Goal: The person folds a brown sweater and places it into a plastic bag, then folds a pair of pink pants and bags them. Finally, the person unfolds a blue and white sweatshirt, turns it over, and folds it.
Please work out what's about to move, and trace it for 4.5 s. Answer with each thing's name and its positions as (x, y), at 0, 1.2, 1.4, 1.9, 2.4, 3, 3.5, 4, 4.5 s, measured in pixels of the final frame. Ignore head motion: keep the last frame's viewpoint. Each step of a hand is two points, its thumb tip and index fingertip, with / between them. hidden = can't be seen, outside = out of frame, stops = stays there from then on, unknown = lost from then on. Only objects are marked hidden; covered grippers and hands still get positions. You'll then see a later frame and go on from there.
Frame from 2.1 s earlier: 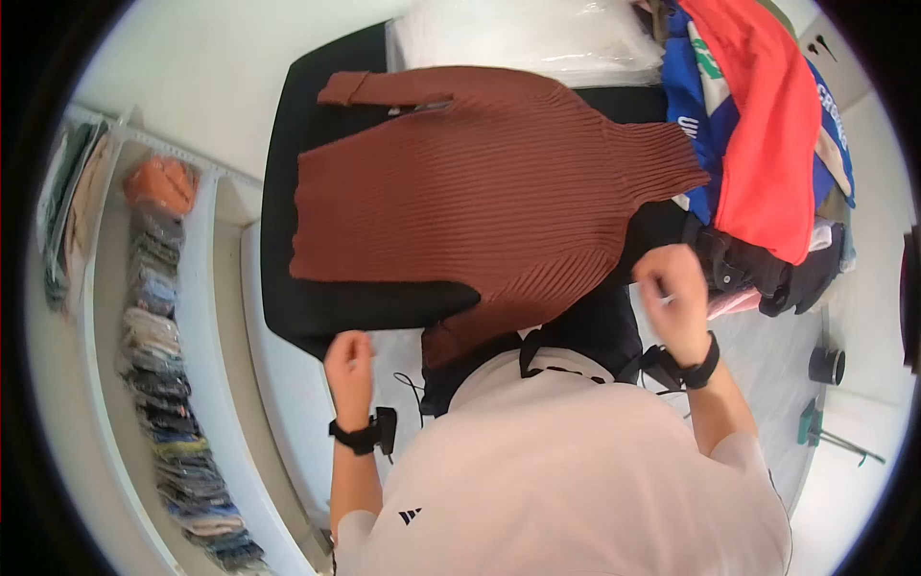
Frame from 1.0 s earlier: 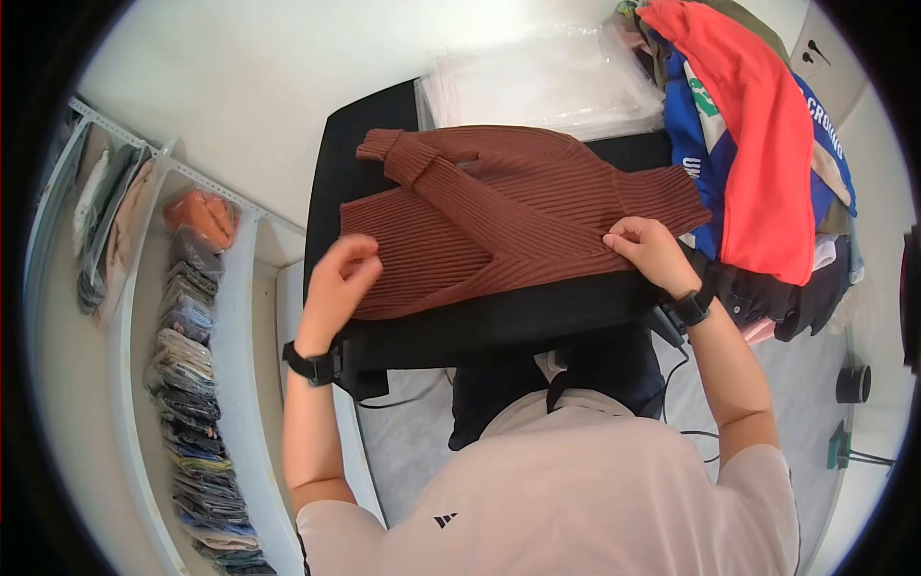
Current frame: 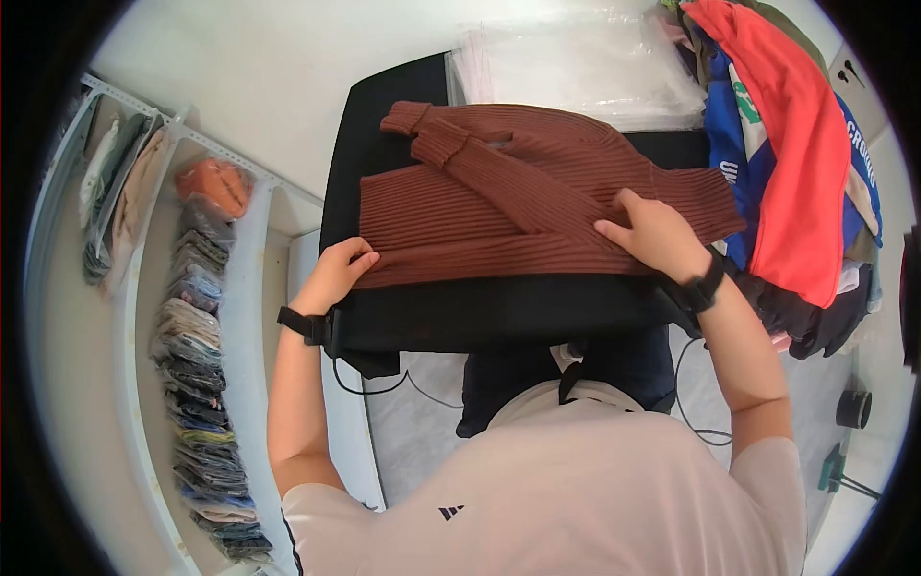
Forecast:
brown ribbed turtleneck sweater: (530, 199) (557, 197) (557, 201) (549, 199) (540, 200) (532, 197) (525, 219) stops
left hand: (375, 257)/(370, 256) (433, 129)/(434, 116) (423, 135)/(420, 119) (359, 240)/(371, 228) (356, 278)/(372, 260) (371, 176)/(380, 160) (377, 213)/(380, 206) (427, 126)/(445, 110) (431, 133)/(439, 107)
right hand: (610, 224)/(631, 215) (660, 254)/(666, 248) (657, 251)/(665, 245) (657, 260)/(668, 247) (663, 264)/(655, 246) (589, 130)/(591, 114) (615, 182)/(603, 167) (618, 204)/(605, 189) (628, 189)/(624, 187)

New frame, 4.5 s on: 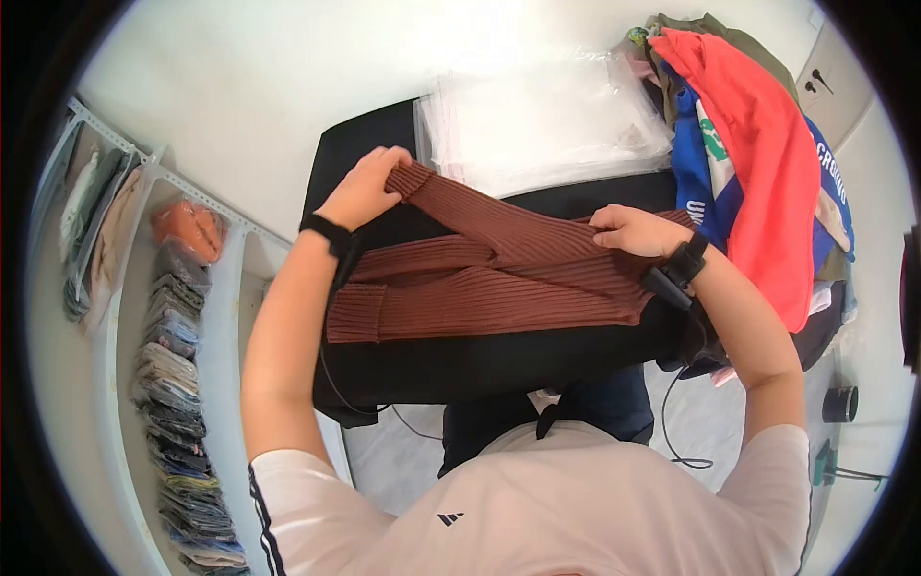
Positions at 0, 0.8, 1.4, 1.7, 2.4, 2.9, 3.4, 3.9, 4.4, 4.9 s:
brown ribbed turtleneck sweater: (497, 274) (491, 275) (510, 272) (508, 273) (501, 271) (494, 276) (497, 279) (537, 278) (547, 277) (524, 278)
left hand: (400, 192)/(408, 166) (388, 224)/(401, 209) (407, 189)/(412, 179) (350, 220)/(357, 203) (329, 238)/(333, 217) (339, 249)/(340, 234) (436, 284)/(439, 236) (542, 324)/(526, 264) stops
right hand: (595, 241)/(591, 239) (594, 255)/(590, 243) (617, 249)/(607, 231) (610, 240)/(614, 229) (591, 227)/(590, 229) (579, 217)/(581, 221) (564, 266)/(550, 234) (692, 264)/(709, 245) (624, 269)/(633, 253) (578, 300)/(572, 271)

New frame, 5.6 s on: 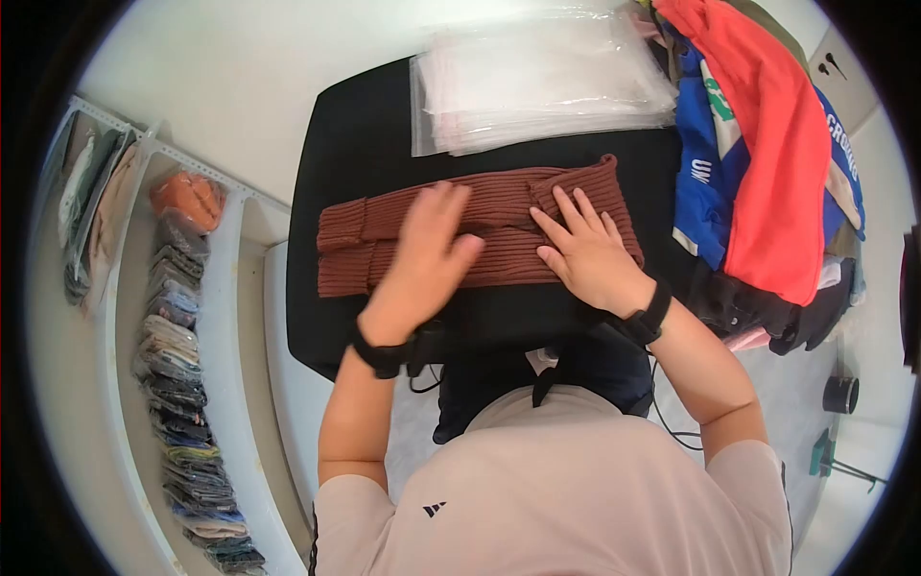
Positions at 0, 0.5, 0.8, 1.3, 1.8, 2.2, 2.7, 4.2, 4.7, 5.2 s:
brown ribbed turtleneck sweater: (478, 230) (476, 232) (478, 231) (490, 226) (526, 224) (548, 212) (566, 214) (551, 219) stops
left hand: (470, 243)/(457, 193) (334, 228)/(336, 255) (332, 216)/(344, 232) (314, 192)/(326, 188) (492, 135)/(463, 135) (634, 212)/(609, 192) (532, 261)/(569, 196) (572, 288)/(608, 241) (548, 302)/(572, 264) (484, 285)/(532, 239)
right hand: (544, 251)/(538, 211) (543, 253)/(539, 211) (540, 252)/(538, 211) (435, 273)/(440, 216) (565, 252)/(563, 210) (560, 271)/(554, 227) (562, 281)/(560, 244) (567, 224)/(551, 183) (579, 260)/(570, 208) (588, 260)/(566, 220)

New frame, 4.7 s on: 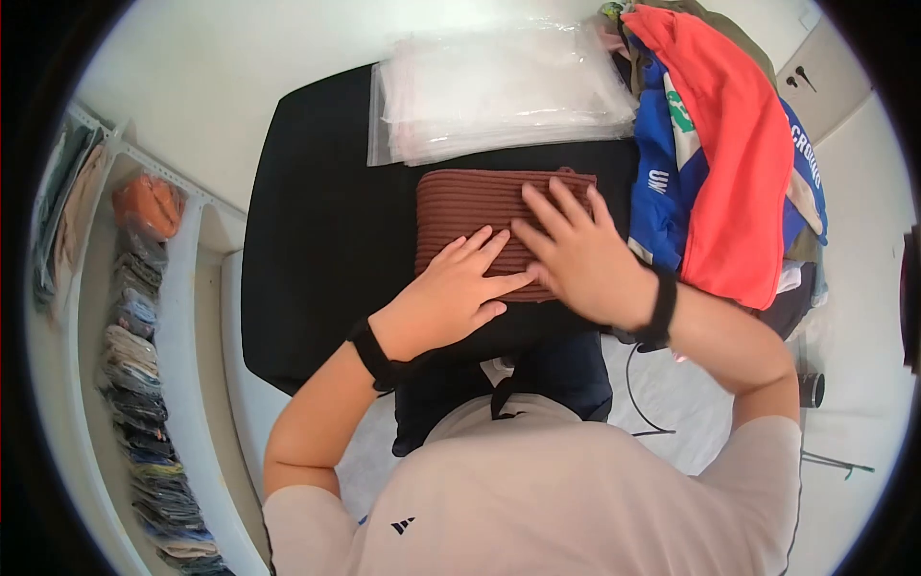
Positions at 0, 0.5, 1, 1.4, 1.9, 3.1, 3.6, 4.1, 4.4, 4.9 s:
brown ribbed turtleneck sweater: (504, 230) (502, 228) (498, 213) (503, 212) (492, 230) (649, 229) (654, 233) (736, 256) (720, 254) (669, 275)
clear plastic bag: hidden hidden hidden hidden hidden (518, 85) (537, 86) (518, 193) (516, 195) (511, 191)
left hand: (502, 313)/(526, 275) (437, 297)/(485, 251) (451, 233)/(453, 195) (442, 225)/(451, 193) (464, 229)/(490, 226) (417, 116)/(413, 126) (444, 135)/(444, 136) (444, 267)/(455, 226) (470, 286)/(483, 249) (474, 282)/(485, 245)
right hand: (533, 271)/(524, 219) (542, 271)/(520, 231) (543, 255)/(523, 197) (537, 235)/(507, 215) (505, 254)/(480, 222) (671, 253)/(642, 226) (675, 262)/(644, 233) (752, 296)/(727, 257) (732, 297)/(714, 252) (676, 324)/(663, 265)

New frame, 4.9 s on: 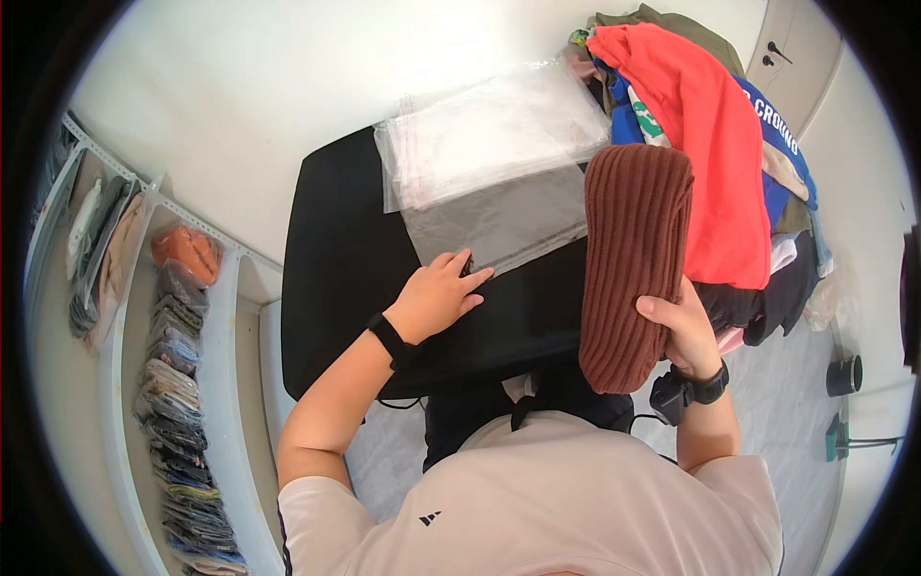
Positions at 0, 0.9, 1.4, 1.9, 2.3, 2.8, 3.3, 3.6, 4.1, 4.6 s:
brown ribbed turtleneck sweater: (635, 262) (583, 298) (551, 296) (535, 202) (555, 194) (550, 228) (536, 228) (541, 234) (555, 236) (545, 222)
clear plastic bag: (501, 219) (496, 224) (504, 214) (512, 217) (566, 248) (552, 265) (549, 279) (552, 279) (556, 288) (554, 277)
left hand: (478, 300)/(485, 268) (451, 269)/(467, 244) (459, 278)/(485, 219) (538, 307)/(579, 246) (575, 346)/(623, 301) (541, 363)/(539, 316) (510, 387)/(532, 337) (499, 384)/(524, 335) (498, 391)/(530, 347) (495, 377)/(524, 343)
right hand: (641, 301)/(632, 256) (592, 330)/(581, 282) (559, 343)/(569, 286) (527, 241)/(546, 202) (536, 201)/(576, 187) (572, 208)/(568, 209) (568, 206)/(548, 203) (572, 232)/(555, 220) (528, 295)/(503, 243) (517, 247)/(532, 206)

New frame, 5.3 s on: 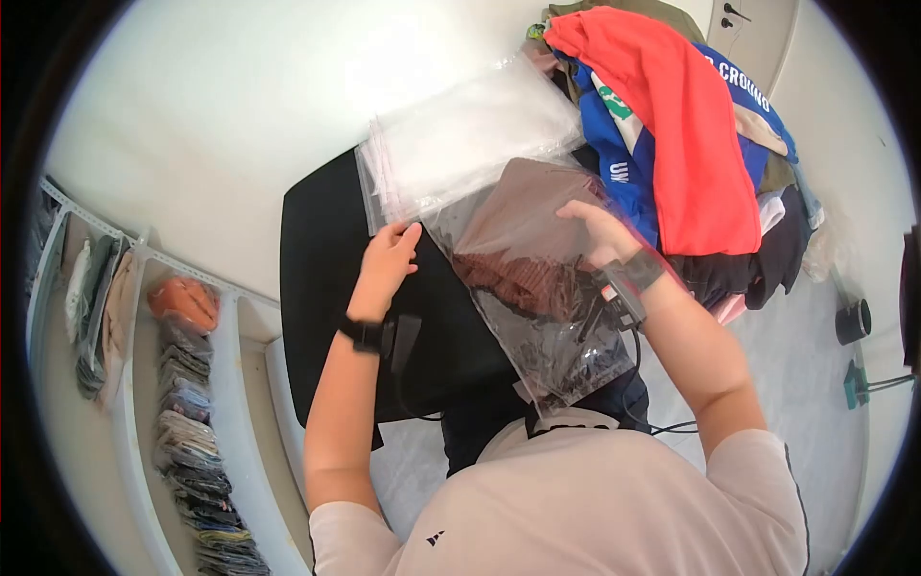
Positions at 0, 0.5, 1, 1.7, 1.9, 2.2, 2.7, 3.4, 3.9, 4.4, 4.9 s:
brown ribbed turtleneck sweater: (530, 235) (535, 238) (539, 225) (516, 218) (505, 225) (505, 225) (511, 228) (509, 242) stops
clear plastic bag: (540, 281) (551, 280) (554, 271) (535, 278) (525, 289) (530, 294) (534, 297) (517, 291) (517, 291) (517, 291) (524, 298)
left hand: (418, 224)/(410, 219) (441, 218)/(443, 237) (487, 306)/(486, 318) (452, 306)/(457, 322) (435, 322)/(441, 344) (436, 318)/(440, 343) (431, 328)/(427, 336) (614, 269)/(590, 262) (612, 264)/(598, 261) (411, 358)/(421, 304) (458, 364)/(468, 333)
right hand: (554, 211)/(544, 211) (573, 236)/(562, 232) (579, 216)/(561, 211) (522, 235)/(519, 233) (553, 388)/(528, 363) (656, 227)/(647, 226) (631, 265)/(632, 274) (562, 102)/(554, 71) (535, 121)/(524, 110) (651, 258)/(635, 242) (618, 296)/(601, 282)

